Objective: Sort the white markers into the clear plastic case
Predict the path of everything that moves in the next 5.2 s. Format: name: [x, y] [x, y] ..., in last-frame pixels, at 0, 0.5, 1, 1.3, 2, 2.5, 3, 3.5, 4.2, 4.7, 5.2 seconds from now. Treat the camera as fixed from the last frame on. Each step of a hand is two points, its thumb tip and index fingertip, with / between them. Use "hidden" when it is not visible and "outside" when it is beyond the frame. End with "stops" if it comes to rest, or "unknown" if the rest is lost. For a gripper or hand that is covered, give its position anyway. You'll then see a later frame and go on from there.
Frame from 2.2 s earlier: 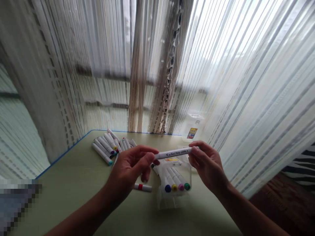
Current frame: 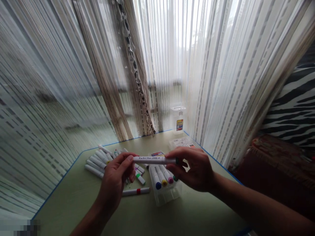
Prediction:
white marker with dark green ends: [156, 160] [152, 158] [174, 171] [191, 188] [159, 174] [158, 173] [159, 172] [158, 171] [158, 175] stops
left hand: [135, 156]/[137, 158] [132, 156]/[135, 155] [135, 160]/[139, 156] [138, 162]/[141, 158] [137, 162]/[140, 158] [137, 162]/[141, 158] [138, 163]/[141, 159] [137, 163]/[141, 160] [133, 162]/[136, 164] [144, 172]/[146, 174] [135, 165]/[138, 167]
right hand: [168, 168]/[166, 161] [163, 165]/[163, 159] [196, 184]/[191, 181] [212, 202]/[209, 200] [158, 188]/[157, 183] [159, 187]/[158, 180] [164, 184]/[160, 183] [162, 182]/[159, 182] [161, 135]/[161, 141] [158, 144]/[160, 150] [156, 147]/[159, 152]

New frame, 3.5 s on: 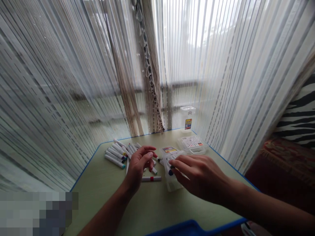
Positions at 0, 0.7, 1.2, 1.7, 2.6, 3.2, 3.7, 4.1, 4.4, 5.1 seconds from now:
white marker with turquoise ends: [114, 161] [114, 161] [114, 161] [114, 161] hidden [100, 161] [128, 148] [144, 143] [150, 152] [159, 143]
left hand: [153, 153]/[156, 151] [148, 153]/[150, 155] [157, 162]/[158, 164] [149, 156]/[151, 158] unknown
right hand: [176, 169]/[172, 169] [172, 132]/[171, 137] [169, 139]/[170, 145] [167, 142]/[169, 147] [170, 142]/[171, 144] [169, 142]/[170, 145] [170, 139]/[170, 144] [175, 127]/[173, 133] [165, 142]/[158, 130] [174, 138]/[170, 138]

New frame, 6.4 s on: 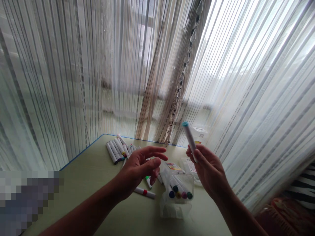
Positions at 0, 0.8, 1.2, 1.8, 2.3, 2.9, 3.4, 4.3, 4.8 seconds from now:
white marker with turquoise ends: [191, 142] [194, 162] [176, 158] [169, 158] [171, 156] [172, 157] stops
left hand: [163, 160]/[167, 151] [178, 177]/[177, 164] [162, 156]/[166, 157] [164, 157]/[161, 157] [161, 157]/[159, 154] [160, 159]/[160, 155] [161, 155]/[161, 156] [161, 157]/[161, 158] [165, 160]/[162, 157]
right hand: [191, 153]/[186, 150] [182, 169]/[184, 166] [193, 156]/[188, 154] [182, 160]/[178, 155] [183, 160]/[180, 155] [183, 161]/[181, 155] [184, 160]/[181, 158] [182, 161]/[180, 159] [181, 163]/[177, 156]

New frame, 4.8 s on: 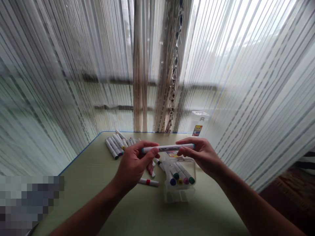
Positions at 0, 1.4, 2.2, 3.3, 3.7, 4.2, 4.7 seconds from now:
left hand: [161, 150]/[159, 147] [157, 147]/[159, 147] [160, 152]/[160, 144] [158, 147]/[161, 143] [161, 151]/[159, 145] [157, 149]/[159, 149] [155, 148]/[157, 143]
right hand: [179, 150]/[175, 144] [181, 144]/[177, 145] [181, 151]/[178, 142] [186, 145]/[182, 141] [182, 152]/[179, 144] [183, 146]/[179, 146] [184, 150]/[179, 143]

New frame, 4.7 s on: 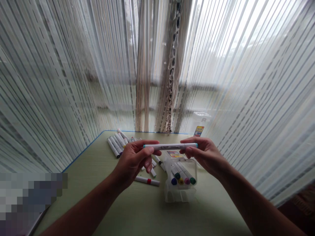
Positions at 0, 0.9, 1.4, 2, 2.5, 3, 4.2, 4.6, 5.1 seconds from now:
left hand: [157, 148]/[159, 143] [160, 151]/[160, 150] [159, 149]/[161, 144] [156, 147]/[160, 146] [158, 149]/[160, 145] [160, 151]/[161, 144] [156, 148]/[159, 144] [157, 150]/[159, 142] [151, 142]/[157, 140]
right hand: [185, 150]/[181, 143] [185, 146]/[181, 147] [187, 149]/[183, 142] [188, 143]/[181, 144] [190, 146]/[182, 141] [188, 149]/[183, 142] [190, 150]/[184, 142] [190, 149]/[185, 141] [195, 141]/[185, 140]

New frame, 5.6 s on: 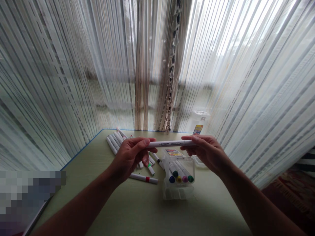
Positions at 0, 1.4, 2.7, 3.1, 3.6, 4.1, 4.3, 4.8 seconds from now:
left hand: [151, 141]/[157, 142] [162, 147]/[157, 148] [159, 147]/[160, 146] [161, 150]/[161, 147] [163, 153]/[161, 148] [161, 148]/[161, 146] [160, 147]/[159, 145] [154, 141]/[157, 142]
right hand: [191, 137]/[182, 139] [181, 147]/[181, 144] [180, 148]/[178, 143] [180, 151]/[178, 143] [181, 148]/[179, 143] [182, 147]/[179, 142] [182, 147]/[179, 143] [186, 140]/[180, 138]

